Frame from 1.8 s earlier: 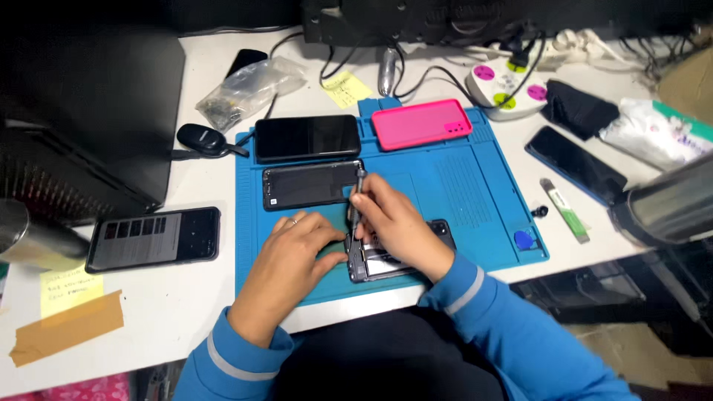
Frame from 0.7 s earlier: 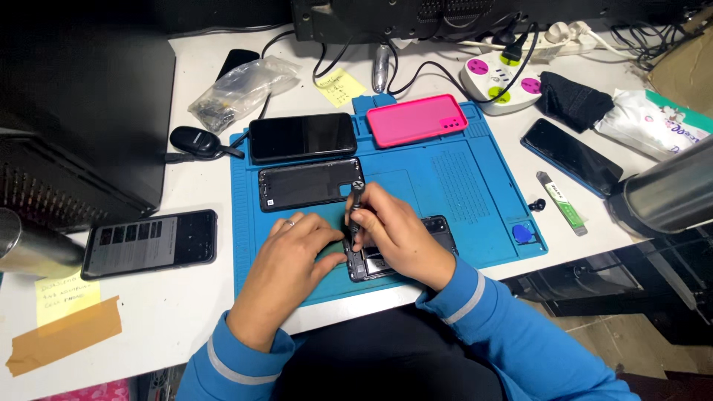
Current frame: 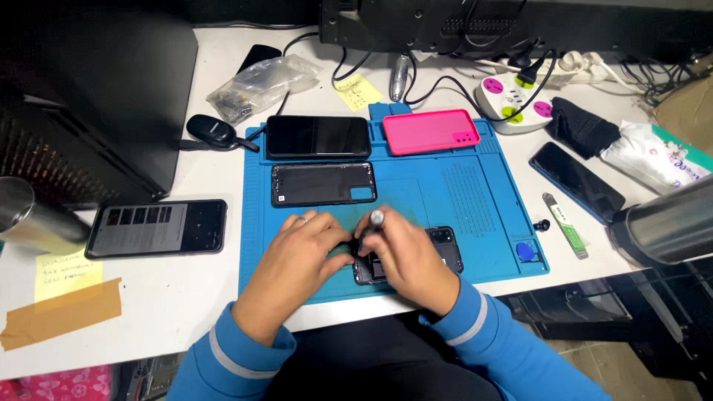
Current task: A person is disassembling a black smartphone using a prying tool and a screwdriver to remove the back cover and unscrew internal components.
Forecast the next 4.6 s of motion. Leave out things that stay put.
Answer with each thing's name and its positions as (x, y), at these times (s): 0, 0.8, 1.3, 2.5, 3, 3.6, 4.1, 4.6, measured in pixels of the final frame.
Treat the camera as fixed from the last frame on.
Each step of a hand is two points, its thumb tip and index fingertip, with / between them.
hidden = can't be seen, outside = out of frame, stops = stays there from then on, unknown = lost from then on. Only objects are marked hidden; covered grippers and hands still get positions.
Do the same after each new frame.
black precision screwdriver with silver cap: (367, 231) (364, 283) (395, 250) (380, 220) (381, 225) (336, 208) (351, 204) (352, 208)
right hand: (362, 234)/(359, 225) (366, 295)/(364, 282) (399, 251)/(392, 244) (387, 211)/(379, 213) (380, 223)/(374, 224) (337, 210)/(334, 209) (348, 200)/(351, 209) (352, 203)/(350, 216)

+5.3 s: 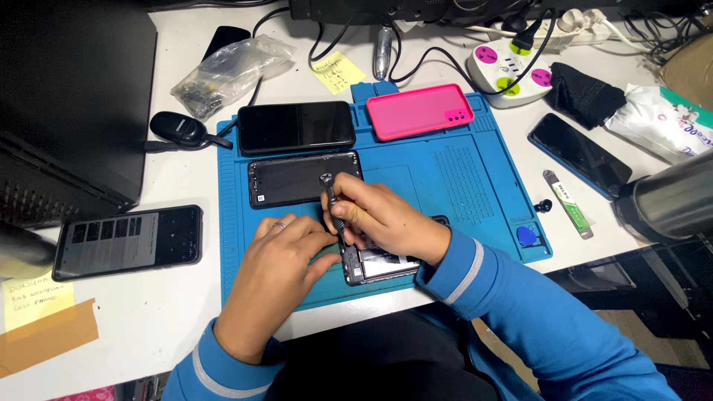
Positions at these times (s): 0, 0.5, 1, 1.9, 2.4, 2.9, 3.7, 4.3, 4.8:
black precision screwdriver with silver cap: (334, 208) (364, 199) (372, 210) (369, 220) (356, 220) (359, 223) (365, 216) (381, 219) (384, 226)
right hand: (331, 206)/(334, 219) (362, 200)/(357, 200) (372, 210)/(365, 211) (368, 222)/(353, 224) (356, 223)/(358, 217) (358, 225)/(370, 218) (363, 217)/(376, 208) (369, 221)/(377, 217) (376, 231)/(366, 226)

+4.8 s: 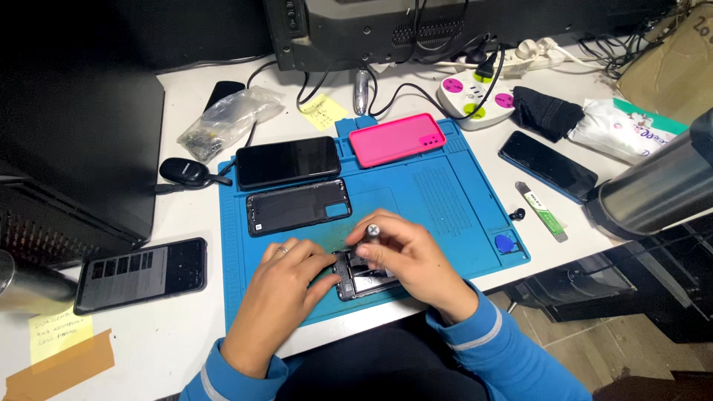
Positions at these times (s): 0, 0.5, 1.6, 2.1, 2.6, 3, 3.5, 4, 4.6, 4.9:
black precision screwdriver with silver cap: (364, 243) (362, 239) (374, 253) (375, 254) (383, 254) (386, 250) (385, 249) (367, 257) (363, 254) (352, 257)
left hand: (341, 282)/(335, 263) (343, 281)/(340, 263) (341, 281)/(338, 264) (342, 279)/(338, 263) (328, 263)/(326, 264) (281, 249)/(288, 242) (291, 253)/(301, 246) (331, 292)/(330, 263) stops
right hand: (358, 248)/(349, 245) (353, 250)/(352, 234) (380, 255)/(371, 249) (381, 257)/(372, 252) (386, 258)/(378, 252) (391, 253)/(381, 240) (393, 250)/(385, 236) (370, 262)/(365, 251) (361, 255)/(359, 249) (349, 260)/(340, 253)

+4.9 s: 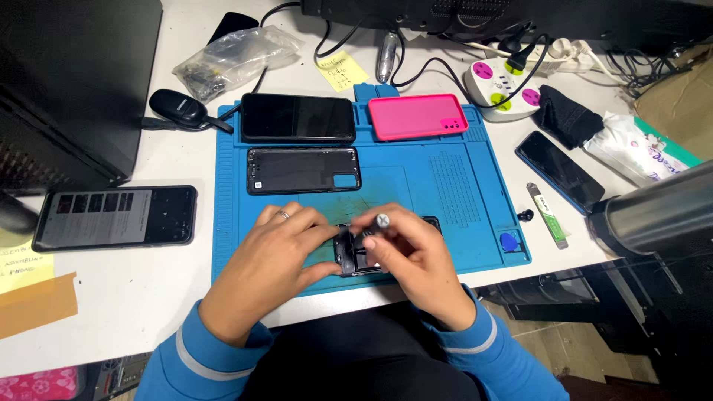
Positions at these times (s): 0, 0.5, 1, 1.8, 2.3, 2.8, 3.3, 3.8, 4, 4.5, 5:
black precision screwdriver with silver cap: (370, 234) (362, 232) (362, 230) (366, 233) (358, 228) (364, 232) (382, 230) (389, 233) (394, 230) (396, 228) (388, 234)
left hand: (333, 271)/(335, 236) (333, 273)/(335, 237) (332, 274)/(333, 239) (331, 273)/(334, 240) (333, 275)/(332, 241) (332, 274)/(330, 241) (333, 264)/(335, 236) (337, 258)/(341, 247) (329, 246)/(331, 245) (282, 218)/(290, 214) (319, 254)/(326, 232)
right hand: (366, 237)/(357, 228) (363, 229)/(344, 229) (347, 240)/(345, 218) (345, 237)/(349, 232) (360, 225)/(348, 223) (355, 245)/(352, 226) (380, 231)/(366, 218) (391, 234)/(378, 224) (395, 232)/(382, 219) (399, 230)/(387, 216) (386, 238)/(375, 227)

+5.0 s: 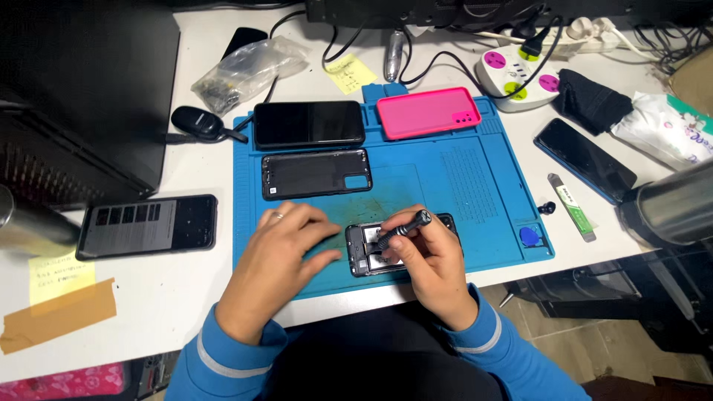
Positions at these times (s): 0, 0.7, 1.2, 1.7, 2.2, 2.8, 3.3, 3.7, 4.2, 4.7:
black precision screwdriver with silver cap: (399, 233) (374, 236) (358, 235) (351, 232) (356, 225) (359, 240) (372, 231) (374, 230) (382, 238) (389, 236)
left hand: (333, 255)/(338, 233) (332, 257)/(334, 247) (333, 254)/(333, 248) (343, 246)/(347, 206) (346, 237)/(353, 212) (328, 229)/(331, 212) (368, 296)/(349, 235) (367, 282)/(352, 212) (369, 285)/(351, 216) (369, 283)/(357, 229)
right hand: (396, 236)/(385, 226) (367, 243)/(356, 222) (362, 236)/(348, 235) (354, 227)/(339, 234) (353, 236)/(345, 226) (345, 260)/(349, 243) (362, 237)/(361, 231) (368, 232)/(360, 226) (380, 244)/(361, 237) (392, 237)/(377, 228)

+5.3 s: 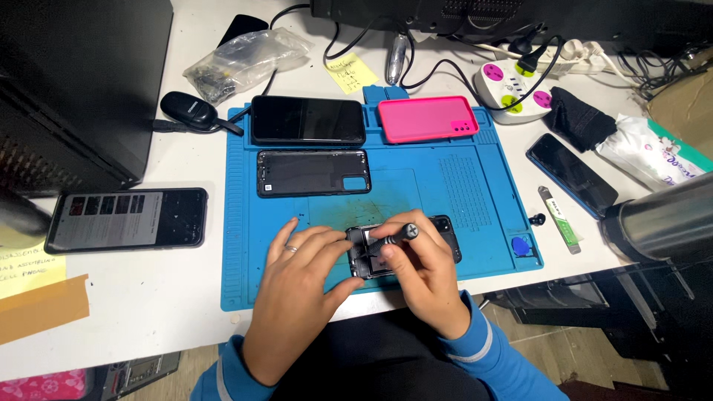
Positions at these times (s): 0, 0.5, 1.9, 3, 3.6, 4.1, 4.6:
black precision screwdriver with silver cap: (385, 242) (402, 277) (386, 299) (389, 259) (376, 217) (378, 234) (375, 246)
right hand: (387, 245)/(373, 234) (400, 281)/(389, 263) (381, 303)/(372, 282) (390, 264)/(380, 250) (375, 211)/(369, 219) (379, 236)/(354, 215) (376, 240)/(360, 232)

